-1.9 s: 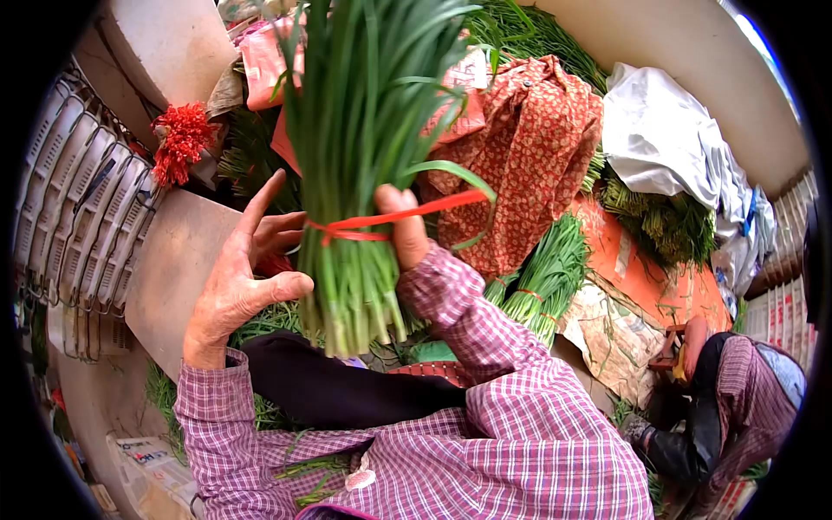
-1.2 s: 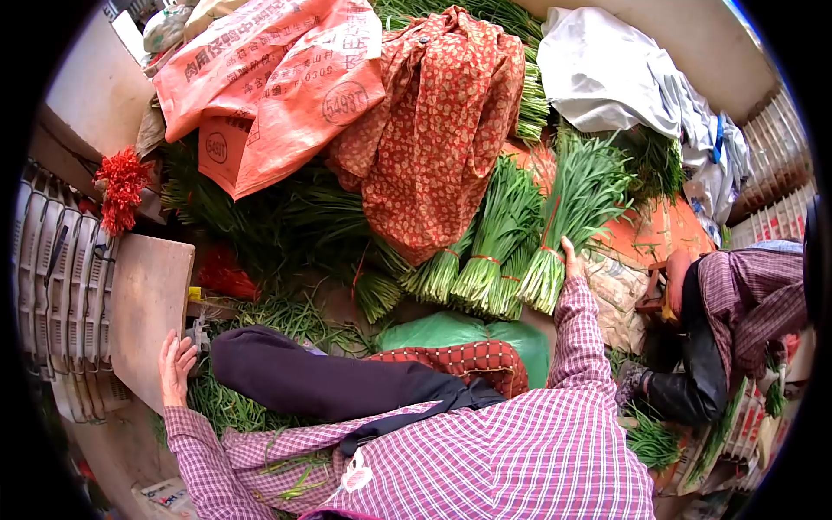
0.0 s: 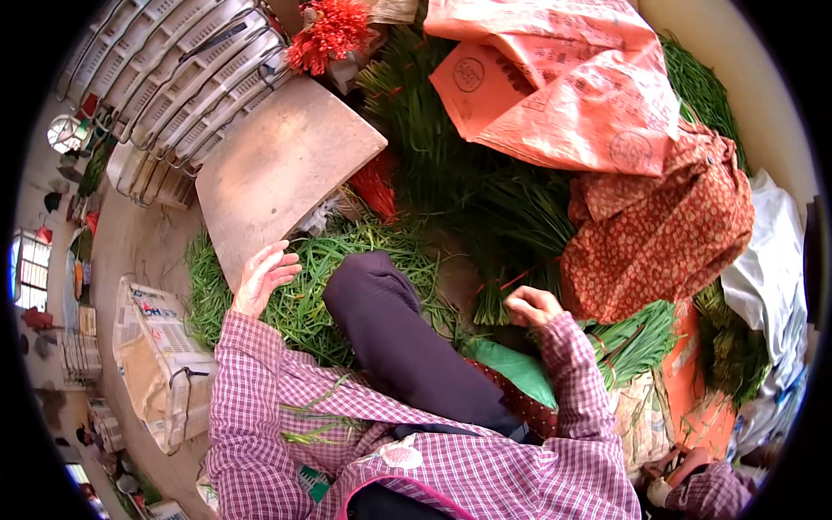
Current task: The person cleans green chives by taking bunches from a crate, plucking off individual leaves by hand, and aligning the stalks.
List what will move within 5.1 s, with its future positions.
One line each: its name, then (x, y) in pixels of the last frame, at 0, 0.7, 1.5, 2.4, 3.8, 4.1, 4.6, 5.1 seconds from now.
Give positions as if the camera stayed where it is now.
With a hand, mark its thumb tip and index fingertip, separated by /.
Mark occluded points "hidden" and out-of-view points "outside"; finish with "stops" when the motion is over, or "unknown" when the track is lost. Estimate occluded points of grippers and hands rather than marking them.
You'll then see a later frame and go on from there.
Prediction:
red tying string: hidden hidden (394, 155) (253, 219) stops
small bunch of green chives: hidden hidden hidden outside outside outside outside (215, 516)
left hand: (278, 254)/(285, 243) (221, 303)/(230, 297) (201, 354)/(207, 343) outside outside outside outside outside
right hand: (509, 300)/(508, 305) (382, 197)/(386, 193) (412, 171)/(412, 172) (296, 165)/(302, 163) outside outside (144, 442)/(167, 462) (191, 445)/(173, 419)

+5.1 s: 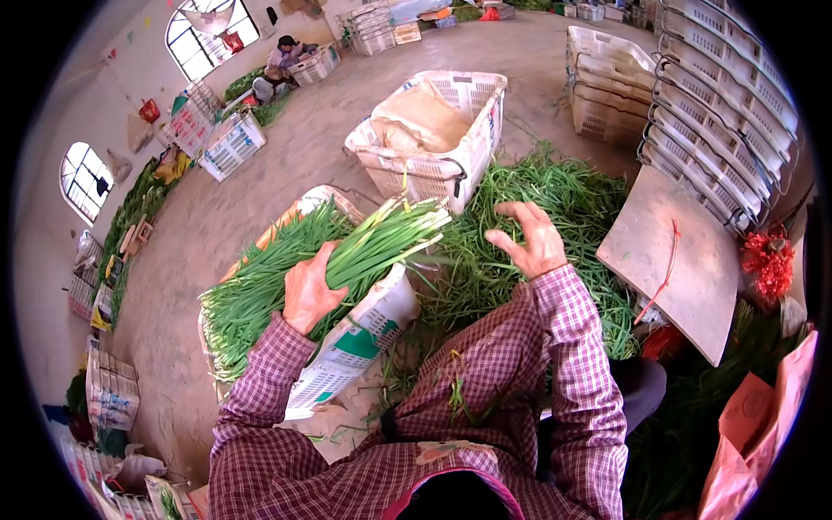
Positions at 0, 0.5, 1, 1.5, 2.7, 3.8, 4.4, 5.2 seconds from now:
small bunch of green chives: (369, 252) (381, 255) (342, 248) (362, 237) (387, 267) (390, 269) (401, 277) (405, 269)
left hand: (344, 285)/(340, 245) (359, 282)/(359, 240) (328, 281)/(320, 247) (367, 281)/(369, 244) (395, 301)/(396, 278) (398, 306)/(396, 293) (397, 308)/(393, 278) (392, 299)/(389, 260)
right hand: (487, 236)/(503, 208) (436, 210)/(438, 207) (593, 204)/(595, 204) (526, 222)/(524, 224) (417, 247)/(448, 197) (454, 230)/(458, 230) (439, 235)/(440, 221) (425, 236)/(440, 236)

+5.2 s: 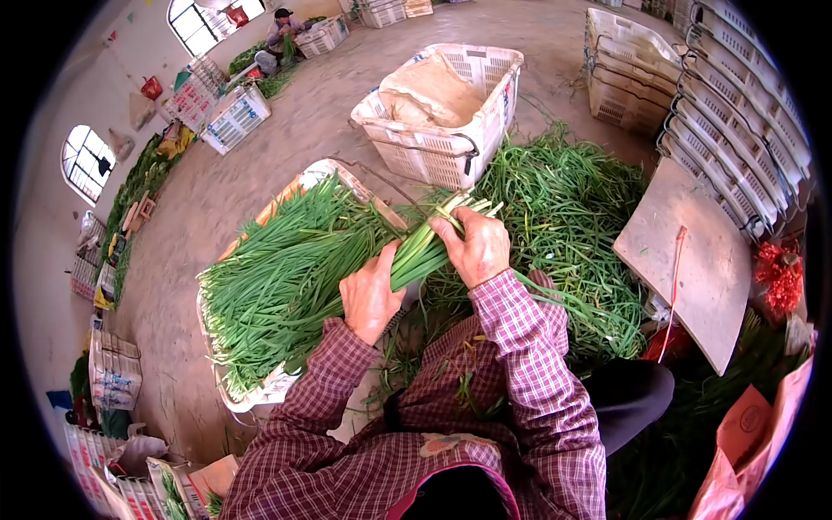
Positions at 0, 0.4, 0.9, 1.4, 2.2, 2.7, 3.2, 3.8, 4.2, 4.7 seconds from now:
small bunch of green chives: (413, 257) (407, 258) (408, 261) (411, 268) (398, 258) (396, 264) (404, 264) (368, 249) (369, 236) (373, 244)
left hand: (398, 287)/(395, 245) (389, 284)/(389, 242) (378, 282)/(385, 237) (374, 284)/(397, 240) (413, 294)/(408, 272) (403, 309)/(408, 287) (399, 314)/(427, 278) (364, 290)/(397, 247) (369, 266)/(400, 223) (380, 275)/(400, 248)
right hand: (437, 222)/(453, 222) (479, 227)/(486, 222) (478, 224)/(482, 204) (458, 241)/(462, 229) (485, 203)/(489, 201) (508, 194)/(515, 190) (485, 186)/(467, 188) (443, 173)/(428, 165) (441, 132)/(419, 117) (503, 144)/(486, 156)

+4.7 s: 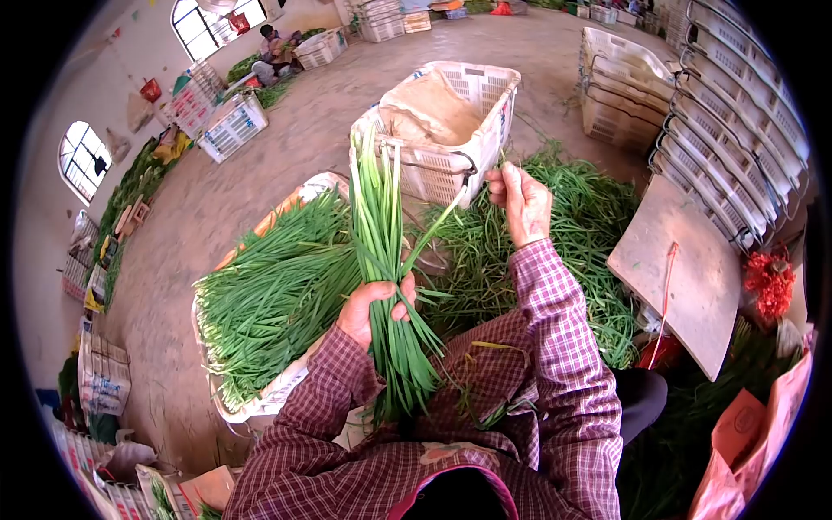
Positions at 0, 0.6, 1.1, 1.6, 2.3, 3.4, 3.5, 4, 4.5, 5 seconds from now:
small bunch of green chives: (381, 257) (383, 263) (462, 263) (545, 319) (542, 353) (497, 342) (504, 346) (497, 253) (429, 164) (390, 129)
left hand: (388, 288)/(407, 262) (389, 290)/(407, 263) (472, 292)/(475, 267) (524, 373)/(521, 316) (467, 342)/(480, 291) (468, 285)/(490, 266) (476, 286)/(497, 279) (475, 128)/(475, 115) (344, 9)/(351, 19) (337, 20)/(332, 22)
right hand: (508, 164)/(490, 175) (508, 203)/(515, 188) (512, 168)/(484, 164) (508, 232)/(504, 204) (487, 281)/(477, 239) (456, 256)/(441, 250) (454, 265)/(438, 255) (450, 167)/(478, 100) (475, 211)/(478, 177) (555, 196)/(591, 166)

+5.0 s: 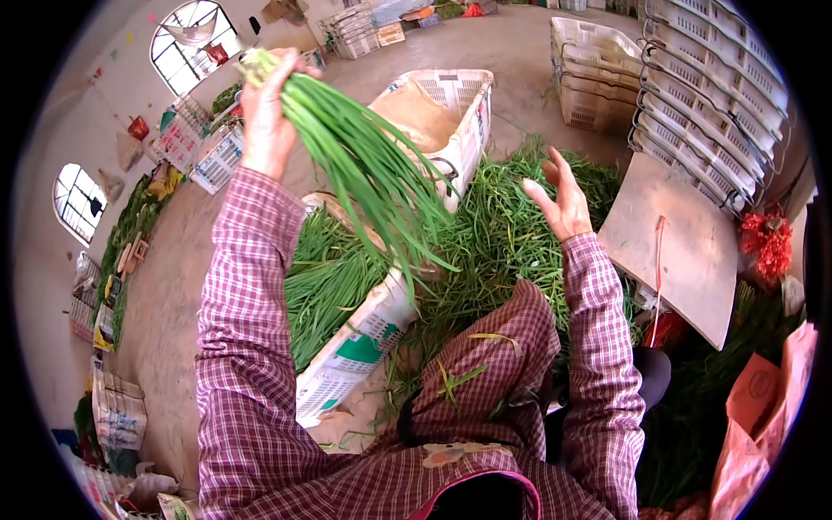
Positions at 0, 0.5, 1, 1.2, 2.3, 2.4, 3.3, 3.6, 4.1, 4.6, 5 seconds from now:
small bunch of green chives: (348, 146) (523, 174) (675, 143) (731, 243) (688, 261) (686, 268) stops
thick bunch of green chives: hidden hidden hidden hidden (344, 291) (344, 291) (323, 286) (354, 293) (364, 300) (343, 353) (351, 328)
left hand: (291, 55)/(289, 56) (632, 220)/(639, 198) (580, 231)/(520, 126) (387, 244)/(383, 228) (363, 304)/(339, 272) (361, 308)/(339, 275) (313, 299)/(297, 278) (339, 313)/(318, 286) (345, 308)/(325, 249) (333, 364)/(326, 312) (334, 342)/(339, 305)
right hand: (522, 186)/(557, 151) (485, 184)/(567, 170) (680, 150)/(676, 109) (710, 226)/(714, 199) (601, 245)/(608, 217) (581, 250)/(588, 219) (318, 303)/(338, 241) (334, 281)/(339, 264) (353, 294)/(354, 269) (309, 359)/(291, 304) (311, 331)/(310, 293)

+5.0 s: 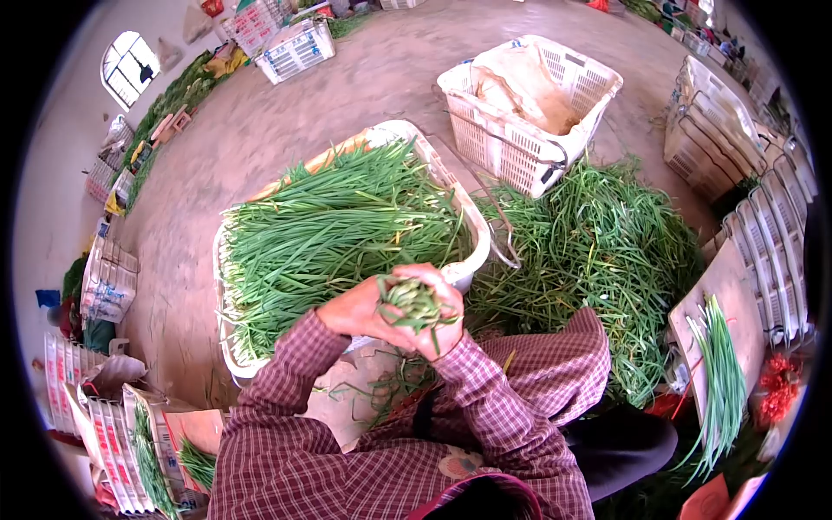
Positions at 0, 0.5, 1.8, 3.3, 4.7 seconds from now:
thick bunch of green chives: (413, 305) (623, 242) (501, 262) (464, 262) (458, 294)
left hand: (414, 347)/(424, 291) (371, 322)/(386, 303) (496, 382)/(508, 360) (440, 367)/(453, 313) (412, 376)/(441, 318)
right hand: (381, 317)/(398, 269) (767, 266)/(772, 225) (654, 252)/(632, 206) (612, 272)/(617, 264) (697, 262)/(688, 254)

